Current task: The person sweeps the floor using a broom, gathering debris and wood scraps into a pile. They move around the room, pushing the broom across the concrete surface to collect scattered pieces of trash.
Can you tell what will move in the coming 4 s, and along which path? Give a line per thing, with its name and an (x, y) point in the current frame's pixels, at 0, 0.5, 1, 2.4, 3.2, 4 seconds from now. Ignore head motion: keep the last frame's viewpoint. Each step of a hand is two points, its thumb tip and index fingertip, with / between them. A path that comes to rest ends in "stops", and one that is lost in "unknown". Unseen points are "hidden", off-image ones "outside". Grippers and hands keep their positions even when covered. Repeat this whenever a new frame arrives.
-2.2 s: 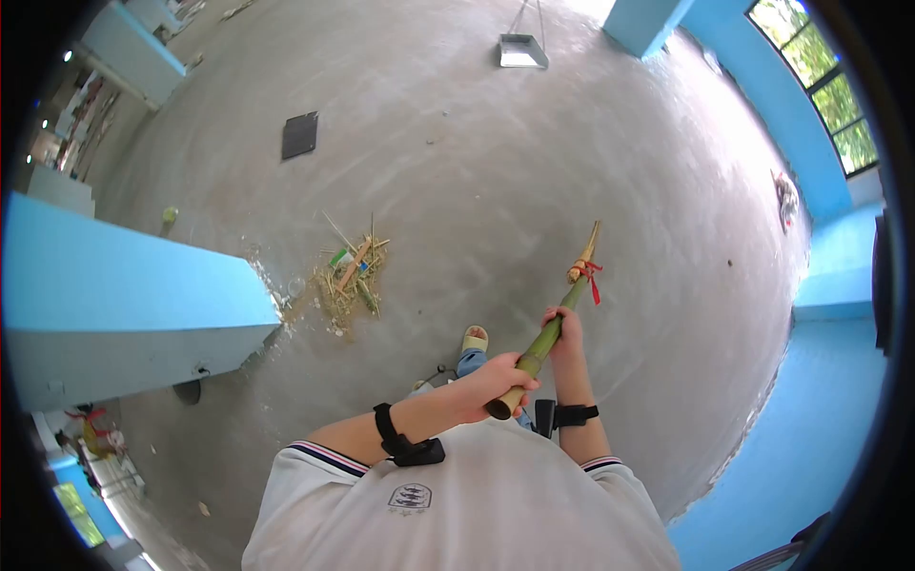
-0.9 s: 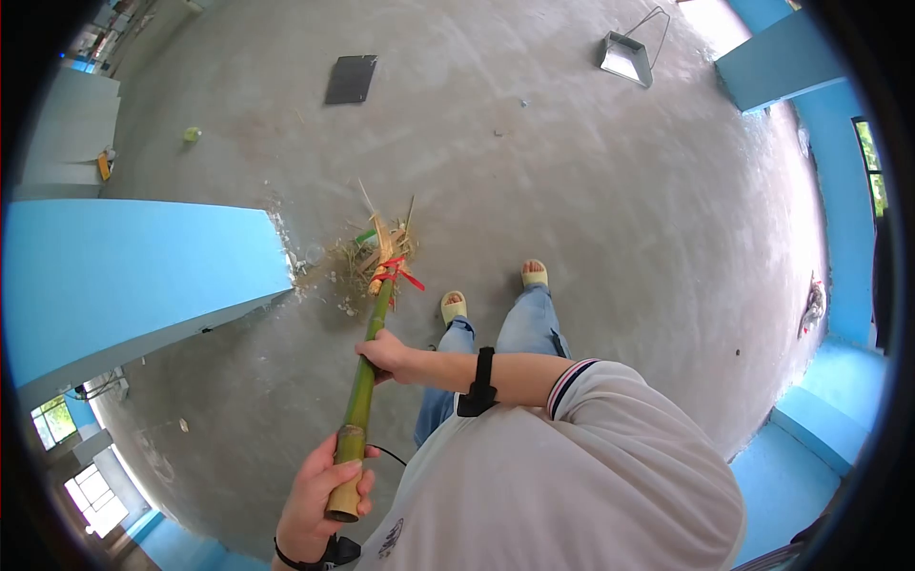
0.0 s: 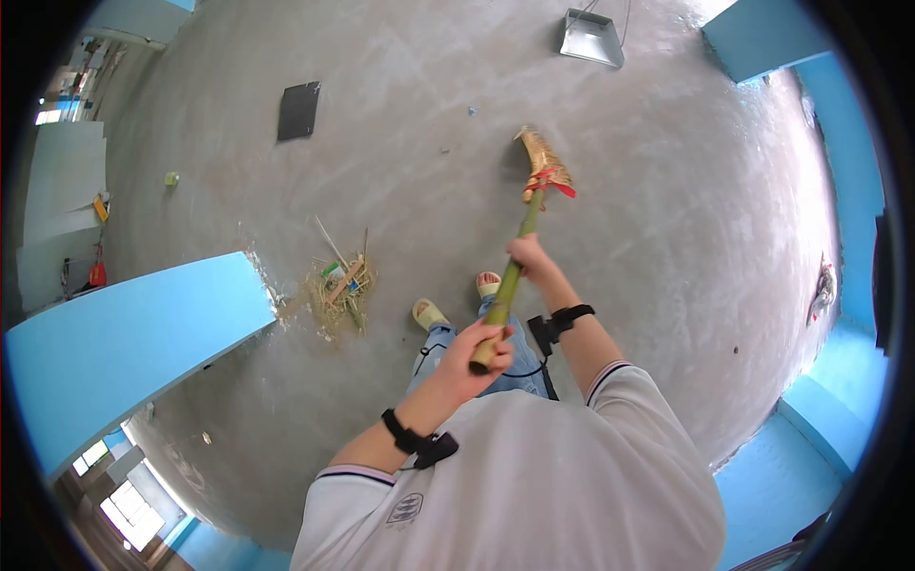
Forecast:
straw broom with green bamboo handle: (523, 246) (334, 332) (298, 302) (302, 285) (374, 192) (305, 271)
pile of straw and wood scraps: (340, 288) (340, 288) (340, 288) (264, 246) (339, 285) (339, 285)
left hand: (489, 332)/(498, 320) (296, 436)/(309, 427) (233, 407)/(256, 386) (263, 360)/(283, 345) (302, 269)/(324, 251) (258, 363)/(276, 336)
right hand: (508, 246)/(519, 237) (336, 350)/(348, 333) (321, 290)/(334, 280) (316, 303)/(338, 300) (388, 213)/(409, 200) (323, 287)/(337, 271)

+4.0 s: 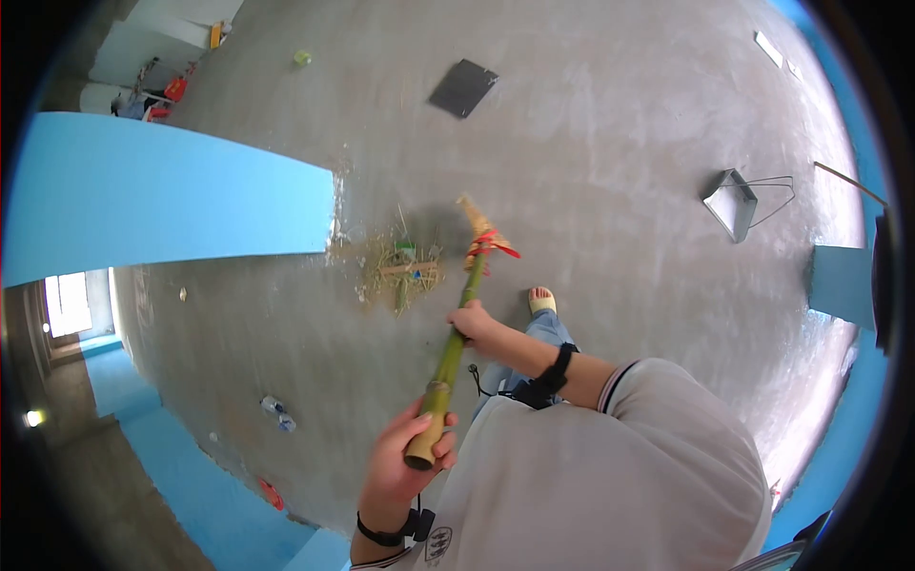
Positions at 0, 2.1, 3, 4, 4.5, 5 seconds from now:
straw broom with green bamboo handle: (463, 317) (409, 83) (418, 81) (401, 177) (426, 259) (443, 251)
left hand: (427, 417)/(444, 393) (339, 100)/(350, 111) (358, 96)/(349, 104) (368, 260)/(369, 258) (423, 358)/(418, 337) (470, 377)/(451, 364)

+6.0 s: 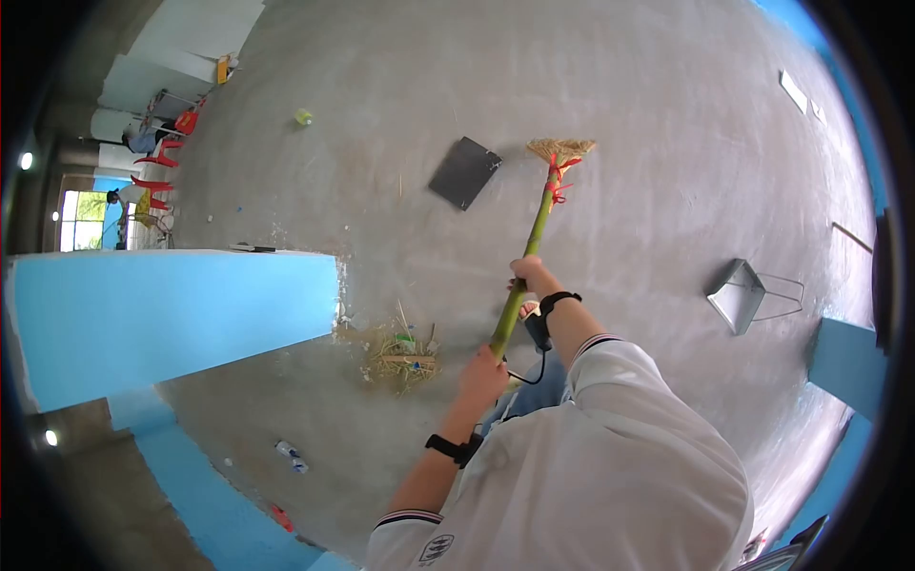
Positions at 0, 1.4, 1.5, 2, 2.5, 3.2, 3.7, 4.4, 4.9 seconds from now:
straw broom with green bamboo handle: (532, 250) (391, 383) (389, 358) (354, 386) (367, 428) (323, 227) (355, 290) (336, 422) (364, 337)
left hand: (504, 365)/(488, 355) (390, 485)/(380, 481) (383, 460)/(373, 456) (358, 475)/(348, 468) (383, 519)/(370, 510) (342, 299)/(346, 299) (365, 393)/(361, 388) (354, 503)/(352, 499) (353, 429)/(349, 421)
right hand: (515, 265)/(519, 267) (397, 396)/(405, 388) (402, 367)/(402, 370) (367, 405)/(372, 404) (382, 443)/(386, 438) (335, 250)/(342, 235) (365, 359)/(372, 323) (343, 459)/(361, 438) (353, 378)/(384, 350)

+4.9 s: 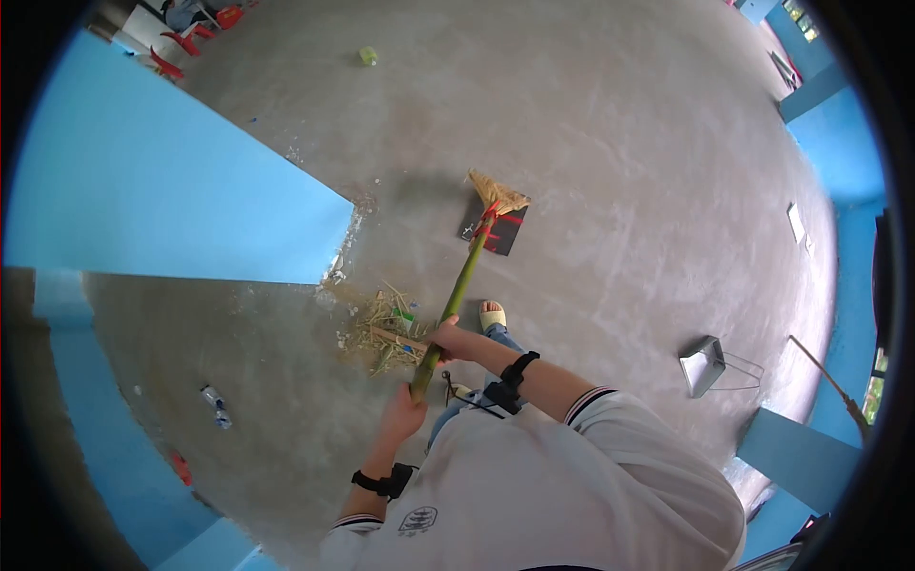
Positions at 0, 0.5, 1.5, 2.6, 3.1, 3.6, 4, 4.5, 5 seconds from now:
straw broom with green bamboo handle: (457, 297) (445, 209) (418, 88) (530, 29) (546, 25) (533, 42) (507, 83) (553, 38) (553, 10)
left hand: (422, 402)/(412, 391) (419, 314)/(412, 309) (328, 135)/(324, 136) (591, 46)/(576, 44) (579, 38)/(570, 41) (569, 39)/(557, 42) (572, 82)/(560, 88) (577, 46)/(566, 49) (558, 0)/(551, 2)
right hand: (424, 340)/(459, 318) (495, 241)/(488, 233) (528, 112)/(525, 114) (517, 48)/(523, 55) (540, 47)/(544, 48) (536, 79)/(535, 81) (501, 117)/(503, 125) (549, 61)/(550, 62) (545, 34)/(546, 39)

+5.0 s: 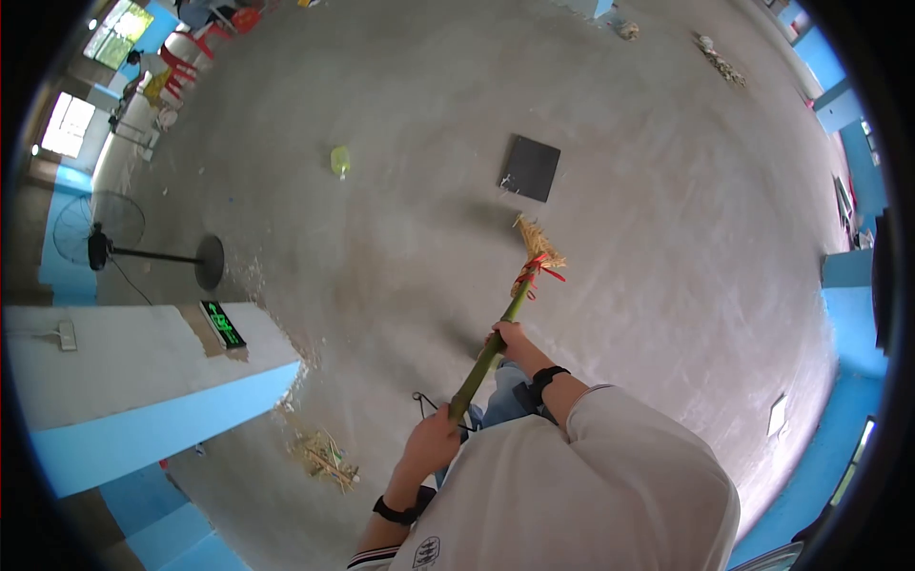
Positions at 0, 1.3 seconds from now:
straw broom with green bamboo handle: (506, 321) (482, 131)
left hand: (452, 430)/(449, 413) (406, 172)/(402, 163)
right hand: (493, 325)/(495, 327) (483, 149)/(486, 154)

